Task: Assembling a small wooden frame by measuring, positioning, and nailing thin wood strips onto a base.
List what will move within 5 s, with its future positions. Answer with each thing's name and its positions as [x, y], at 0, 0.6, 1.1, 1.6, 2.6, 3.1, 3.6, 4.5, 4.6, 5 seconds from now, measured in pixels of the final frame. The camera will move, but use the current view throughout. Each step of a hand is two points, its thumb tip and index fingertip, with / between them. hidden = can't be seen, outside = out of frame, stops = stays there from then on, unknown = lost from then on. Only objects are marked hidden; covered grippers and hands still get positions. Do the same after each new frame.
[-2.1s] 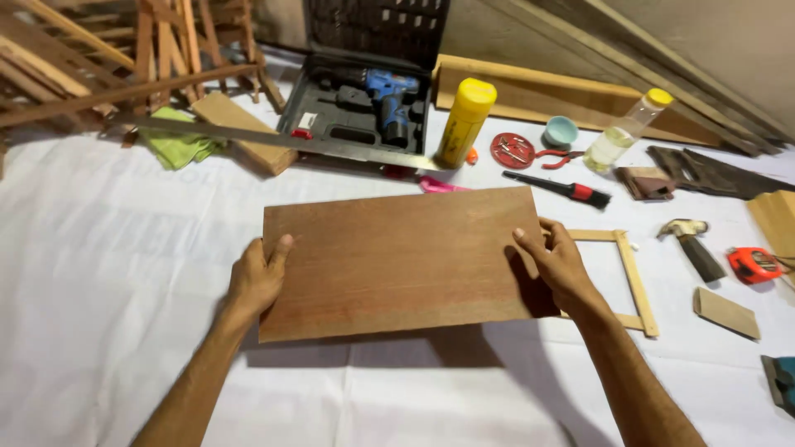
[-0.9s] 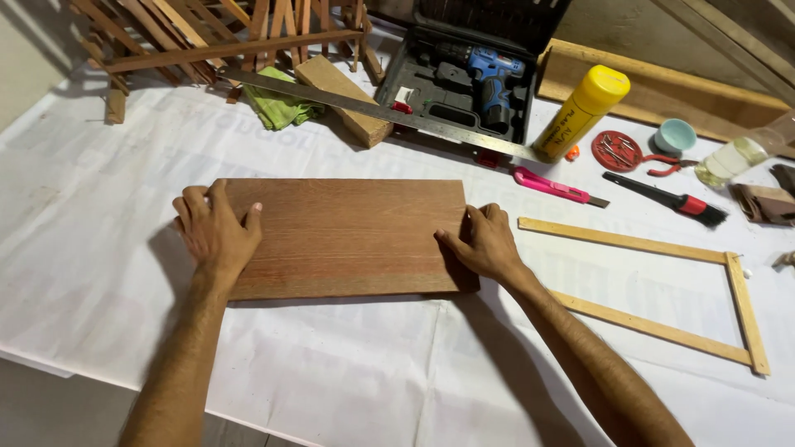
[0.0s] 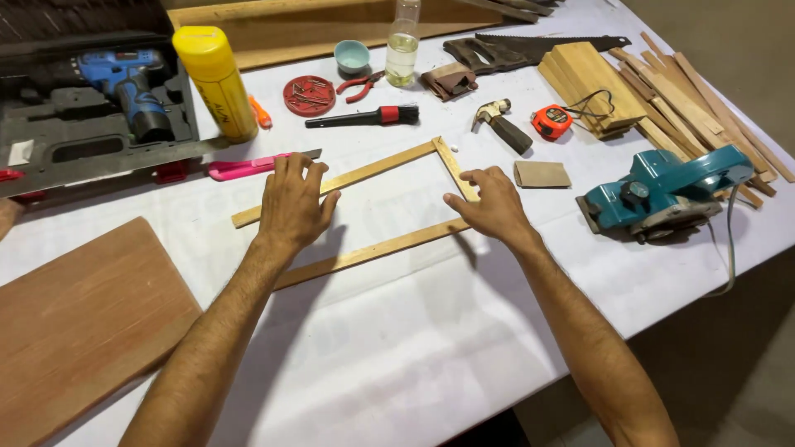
long thin wood strip: [338, 181] [347, 185] [306, 157] [123, 235] outside [52, 284] stops
short thin wood strip: [455, 170] [470, 178] [449, 157] [271, 194] [146, 276] stops
long thin wood strip: [366, 253] [366, 253] [366, 253] [366, 253] [366, 253] [366, 253] [380, 254] outside outside [13, 391]
left hand: [336, 196]/[323, 169] [350, 186]/[343, 182] [313, 163]/[305, 158] [96, 263]/[76, 250] [102, 289]/[62, 263] [322, 239]/[317, 212] [404, 255]/[391, 247] outside outside outside
right hand: [446, 200]/[464, 179] [478, 208]/[487, 201] [461, 185]/[466, 179] [297, 231]/[304, 218] [240, 260]/[261, 254] [418, 231]/[419, 213] [478, 235]/[472, 222] [141, 286]/[131, 275] [123, 294]/[110, 285] [126, 241]/[172, 219]

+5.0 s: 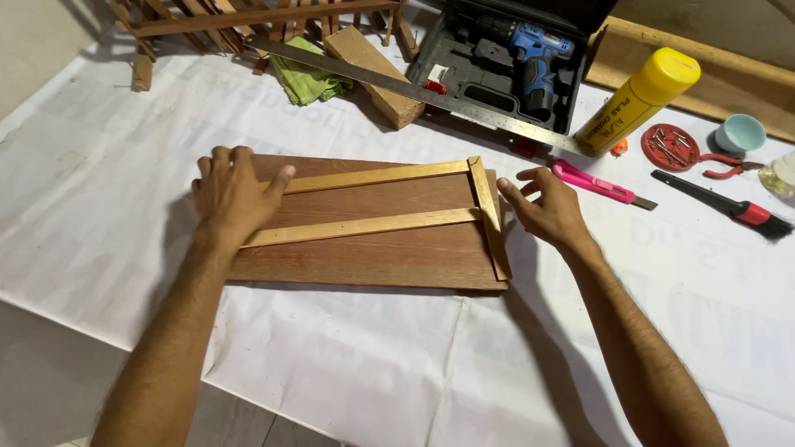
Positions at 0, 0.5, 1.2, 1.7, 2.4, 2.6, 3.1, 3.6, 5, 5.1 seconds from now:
brown wooden base board: [363, 230] [383, 231] [541, 276] [600, 299] [605, 320] [608, 308] [527, 280] [549, 284] [596, 306] [596, 306]
long thin wood strip: [354, 179] [374, 184] [532, 220] [586, 245] [573, 265] [577, 252] [501, 223] [517, 228] [534, 224] [532, 226]
short thin wood strip: [489, 219] [515, 222] [734, 324] outside outside outside [709, 317] [720, 321] [722, 333] [722, 335]
long thin wood strip: [358, 227] [374, 235] [569, 282] [644, 308] [645, 319] [644, 310] [549, 286] [560, 287] [574, 299] [574, 299]
left hand: [291, 176]/[246, 156] [289, 181]/[261, 218] [506, 206]/[467, 229] [581, 219]/[538, 207] [581, 223]/[561, 209] [587, 212]/[561, 198] [485, 195]/[461, 186] [486, 198]/[464, 183] [580, 252]/[572, 233] [581, 254]/[576, 233]
right hand: [502, 183]/[523, 184] [517, 199]/[522, 218] [740, 297]/[730, 314] outside outside/[792, 358] outside/[792, 356] [705, 301]/[696, 311] [719, 304]/[709, 314] [709, 358]/[732, 335] [706, 358]/[730, 333]

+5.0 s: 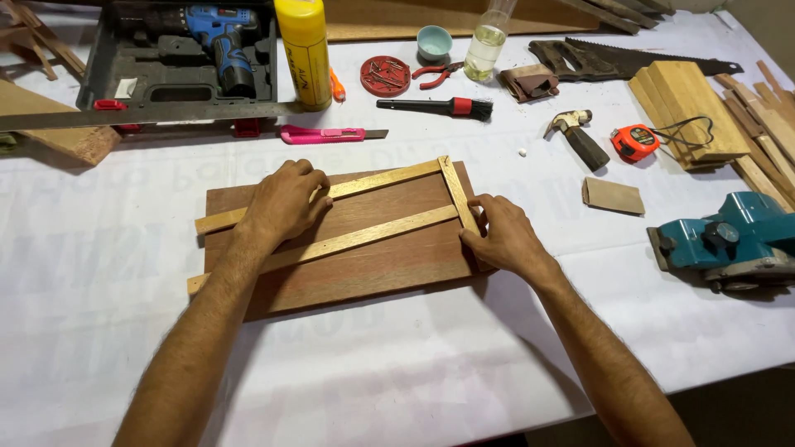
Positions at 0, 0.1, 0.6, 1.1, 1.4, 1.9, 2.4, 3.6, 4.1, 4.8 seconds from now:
claw hammer: [578, 137] [578, 137] [578, 137] [578, 137] [578, 137] [578, 137] [578, 137] [565, 126] [563, 141] [534, 133]
left hand: [330, 203]/[319, 190] [332, 204]/[321, 187] [412, 191]/[402, 172] [435, 177]/[429, 166] [438, 176]/[430, 166] [439, 174]/[430, 165] [446, 176]/[437, 161] [547, 116]/[537, 114] [579, 110]/[568, 101] [467, 157]/[455, 136]
right hand: [463, 234]/[473, 206] [460, 235]/[470, 205] [450, 197]/[462, 172] [456, 200]/[463, 172] [459, 199]/[465, 173] [457, 199]/[459, 174] [472, 197]/[488, 170] [564, 135]/[579, 122] [556, 140]/[566, 148] [524, 141]/[536, 159]

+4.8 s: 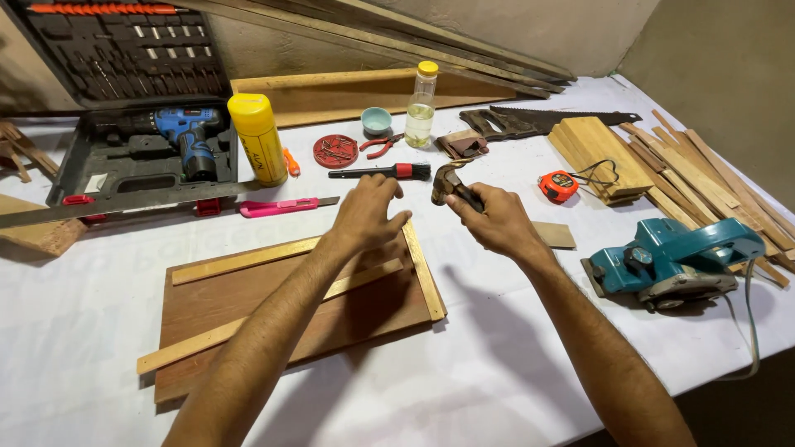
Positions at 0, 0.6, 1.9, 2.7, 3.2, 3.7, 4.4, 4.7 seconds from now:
claw hammer: [460, 191] [452, 187] [425, 191] [444, 211] [431, 190] [418, 187] [384, 202] [373, 199]
left hand: [408, 216]/[395, 199] [414, 244]/[398, 214] [415, 245]/[395, 212] [413, 243]/[400, 217] [412, 241]/[392, 215] [404, 241]/[389, 213] [385, 223]/[384, 201] [388, 221]/[387, 203]
right hand: [449, 199]/[465, 214] [446, 197]/[456, 210] [424, 206]/[435, 214] [449, 232]/[461, 218] [434, 208]/[451, 195] [417, 167]/[426, 183] [389, 172]/[399, 192] [409, 184]/[415, 207]

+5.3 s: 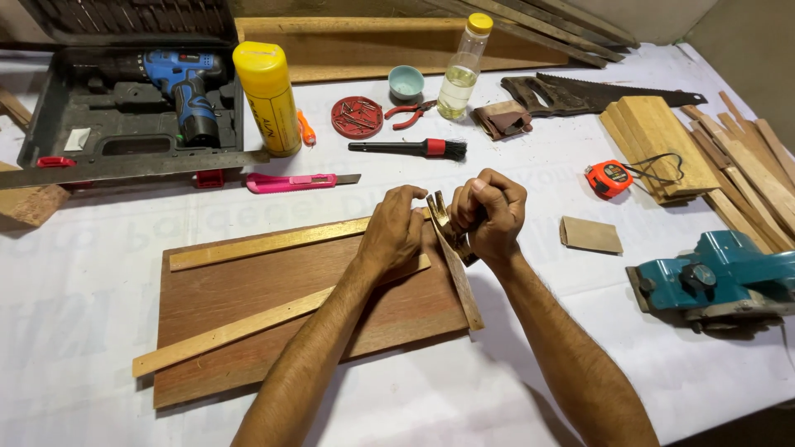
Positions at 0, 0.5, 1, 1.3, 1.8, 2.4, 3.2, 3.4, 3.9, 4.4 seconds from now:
claw hammer: [457, 230] [509, 242] [532, 232] [528, 232] [537, 256] [515, 240] stops
small metal nail: hidden [466, 204] [473, 188] [434, 189] [426, 197] [422, 199] [421, 202] [422, 200] [434, 207] [434, 208]
left hand: [417, 209]/[422, 193] [467, 219]/[465, 208] [472, 190]/[469, 185] [433, 189]/[430, 186] [426, 193]/[424, 193] [419, 195]/[418, 196] [417, 197]/[416, 199] [421, 199]/[419, 200] [433, 204]/[432, 201] [434, 205]/[432, 203]
right hand: [479, 182]/[482, 208] [563, 175]/[551, 204] [594, 178]/[577, 202] [602, 193]/[570, 206] [529, 264]/[535, 272] [469, 220]/[471, 221] [433, 235]/[440, 217] [434, 232]/[441, 218] [434, 231]/[442, 223] [433, 232]/[441, 228]

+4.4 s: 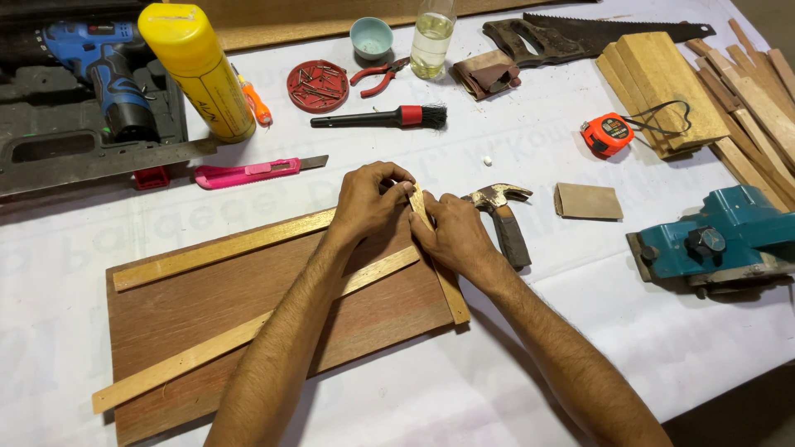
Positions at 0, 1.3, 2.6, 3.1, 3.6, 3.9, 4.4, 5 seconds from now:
claw hammer: [504, 219] [500, 214] [450, 173] [451, 167] [452, 158] [443, 176] stops
left hand: [412, 185]/[411, 182] [413, 193]/[408, 191] [414, 189]/[410, 184] [415, 191]/[413, 184] [414, 191]/[411, 186] [410, 191]/[410, 181] [431, 212]/[404, 174] [433, 211]/[403, 182]
right hand: [413, 215]/[423, 208] [494, 238]/[519, 238] [449, 195]/[455, 184] [449, 193]/[457, 180] [450, 183]/[457, 167] [441, 200]/[446, 191] [443, 197]/[446, 184] [443, 201]/[448, 194]

